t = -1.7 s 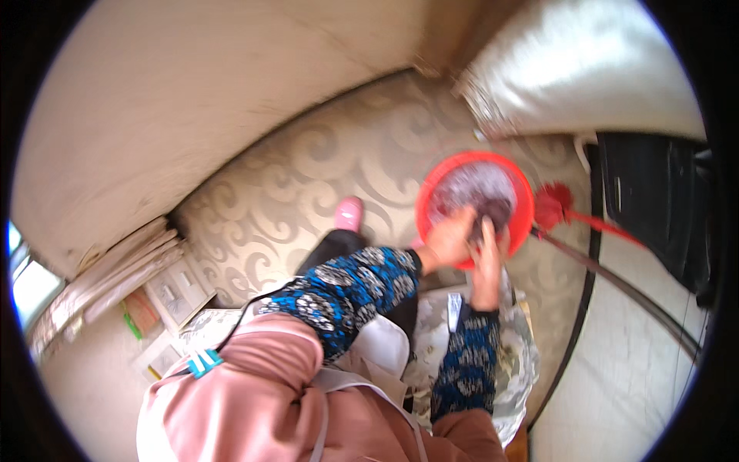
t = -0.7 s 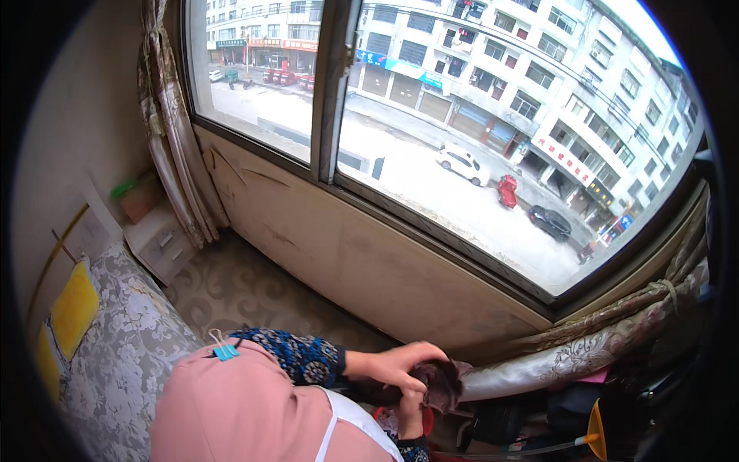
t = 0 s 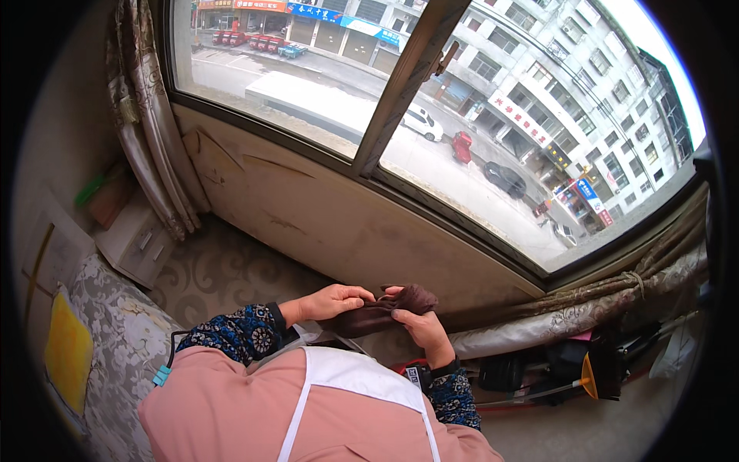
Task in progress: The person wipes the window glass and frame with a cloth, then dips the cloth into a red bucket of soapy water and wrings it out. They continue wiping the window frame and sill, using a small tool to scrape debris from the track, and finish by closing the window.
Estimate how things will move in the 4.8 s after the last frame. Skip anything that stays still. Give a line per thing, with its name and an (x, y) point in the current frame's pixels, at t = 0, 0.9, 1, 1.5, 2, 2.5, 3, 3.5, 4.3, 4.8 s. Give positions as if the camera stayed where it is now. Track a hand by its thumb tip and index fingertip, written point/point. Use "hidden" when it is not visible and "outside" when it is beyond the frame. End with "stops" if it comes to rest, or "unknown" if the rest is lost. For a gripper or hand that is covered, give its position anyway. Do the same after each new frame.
dark brown cloth: (387, 310) (400, 225) (396, 213) (379, 231) (382, 217) (371, 202) (365, 205) (377, 227) (374, 255) (371, 250)
left hand: (362, 306)/(372, 302) (368, 198)/(380, 191) (368, 196)/(378, 186) (376, 227)/(381, 215) (342, 218)/(346, 210) (362, 218)/(366, 212) (356, 220)/(358, 213) (370, 245)/(370, 231) (369, 240)/(375, 241) (369, 237)/(374, 240)
right hand: (395, 311)/(390, 291) (425, 239)/(412, 233) (423, 229)/(413, 227) (399, 231)/(392, 226) (421, 216)/(413, 205) (388, 197)/(380, 184) (383, 205)/(377, 188) (400, 238)/(390, 224) (558, 263)/(565, 264) (572, 267)/(577, 268)

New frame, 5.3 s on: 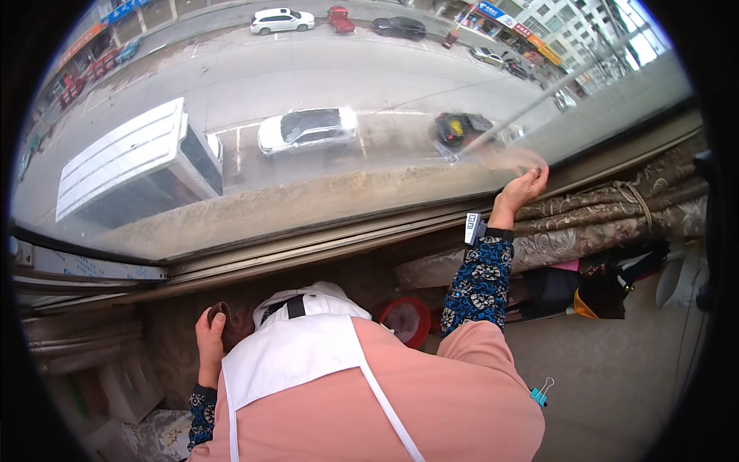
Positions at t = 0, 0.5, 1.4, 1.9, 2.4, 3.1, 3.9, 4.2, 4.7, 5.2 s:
dark brown cloth: (234, 322) (266, 328) (168, 314) (172, 316) (163, 309) (159, 306) (159, 313) (170, 316) (180, 311) (130, 312)
left hand: (221, 313)/(224, 308) (272, 324)/(269, 325) (157, 296)/(128, 280) (154, 295)/(130, 272) (146, 280)/(129, 271) (137, 277)/(122, 268) (151, 291)/(130, 281) (152, 296)/(123, 286) (156, 297)/(148, 278) (79, 277)/(66, 296)
right hand: (536, 170)/(543, 166) (529, 170)/(535, 164) (360, 224)/(353, 219) (285, 293)/(275, 287) (237, 305)/(212, 288) (208, 310)/(177, 274) (175, 324)/(154, 264) (190, 320)/(163, 287) (392, 238)/(385, 227) (483, 221)/(498, 211)

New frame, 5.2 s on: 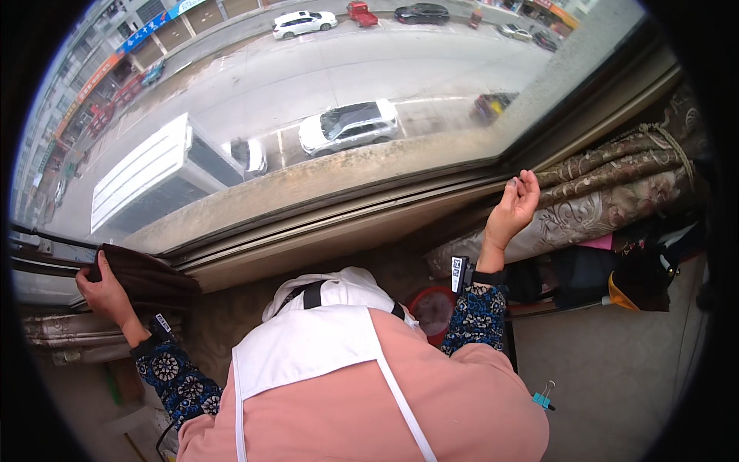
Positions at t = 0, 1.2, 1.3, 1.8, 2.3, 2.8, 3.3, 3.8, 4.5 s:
dark brown cloth: (144, 280) (255, 331) (264, 314) (253, 320) (237, 329) (211, 356) (178, 328) (190, 329) (188, 324)
sliding glass window pane: (318, 104) (281, 97) (270, 100) (192, 117) (117, 196) (69, 267) (57, 286) stops
left hand: (98, 250)/(87, 268) (254, 309)/(243, 308) (273, 314)/(262, 311) (261, 321)/(253, 320) (244, 330)/(237, 330) (198, 351)/(196, 352) (158, 324)/(159, 317) (176, 318)/(177, 311) (175, 315)/(177, 309)
right hand: (511, 182)/(528, 171) (478, 164)/(486, 148) (461, 167)/(466, 151) (318, 183)/(319, 180) (191, 222)/(191, 218) (154, 232)/(154, 229) (170, 231)/(168, 230) (188, 234)/(183, 233) (191, 198)/(189, 199)

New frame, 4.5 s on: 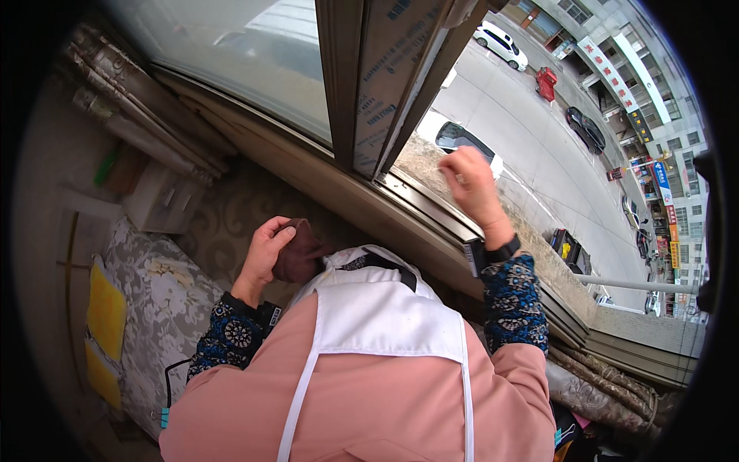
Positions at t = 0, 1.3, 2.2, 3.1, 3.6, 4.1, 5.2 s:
dark brown cloth: (299, 251) (317, 255) hidden (307, 252) (309, 266) (302, 257) (309, 256)
small thin scraping tool: hidden hidden hidden (423, 191) (424, 194) (415, 201) (414, 203)
left hand: (292, 229)/(298, 224) (328, 257)/(325, 247) (352, 247)/(350, 245) (318, 240)/(314, 239) (321, 251)/(317, 248) stops
right hand: (447, 168)/(448, 168) (394, 272)/(385, 267) (371, 258)/(372, 256) (445, 198)/(440, 190) (437, 203)/(434, 194) (425, 205)/(420, 199) (420, 213)/(416, 206)

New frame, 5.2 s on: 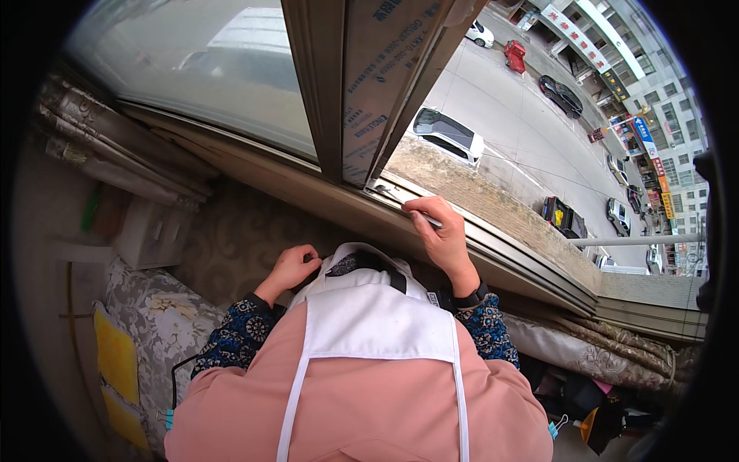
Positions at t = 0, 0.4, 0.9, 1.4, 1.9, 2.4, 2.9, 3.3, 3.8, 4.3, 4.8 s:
small thin scraping tool: (406, 204) (400, 204) (391, 190) (411, 187) (421, 189) (420, 190) (427, 187) (410, 198) (408, 187) (406, 183) (410, 187)
right hand: (414, 213)/(409, 207) (407, 213)/(403, 207) (399, 190)/(395, 192) (432, 193)/(421, 187) (435, 198)/(427, 191) (438, 205)/(430, 194) (446, 204)/(436, 194) (429, 216)/(421, 205) (421, 193)/(407, 184) (422, 190)/(406, 184) (433, 197)/(417, 186)

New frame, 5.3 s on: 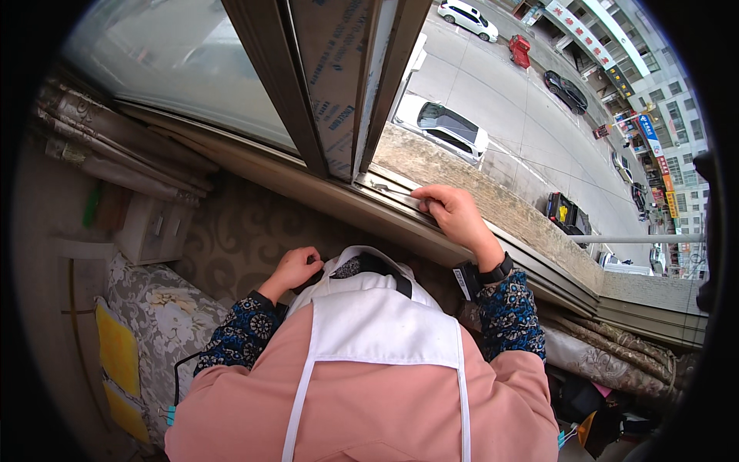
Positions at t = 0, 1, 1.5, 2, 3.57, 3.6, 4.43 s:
dark brown cloth: (311, 274) (310, 284) (325, 283) (313, 273) (313, 303) (313, 306) (285, 281)
small thin scraping tool: (408, 195) (482, 145) (392, 178) (384, 184) (378, 183) (377, 183) (374, 178)
left hand: (320, 264)/(317, 261) (301, 272)/(299, 269) (294, 280)/(307, 265) (288, 263)/(301, 250) (286, 293)/(298, 283) (286, 294)/(297, 285) (265, 265)/(281, 258)
right hand: (431, 203)/(416, 196) (495, 154)/(485, 143) (419, 187)/(401, 178) (412, 192)/(394, 187) (396, 192)/(386, 187) (394, 191)/(384, 186) (387, 188)/(380, 183)

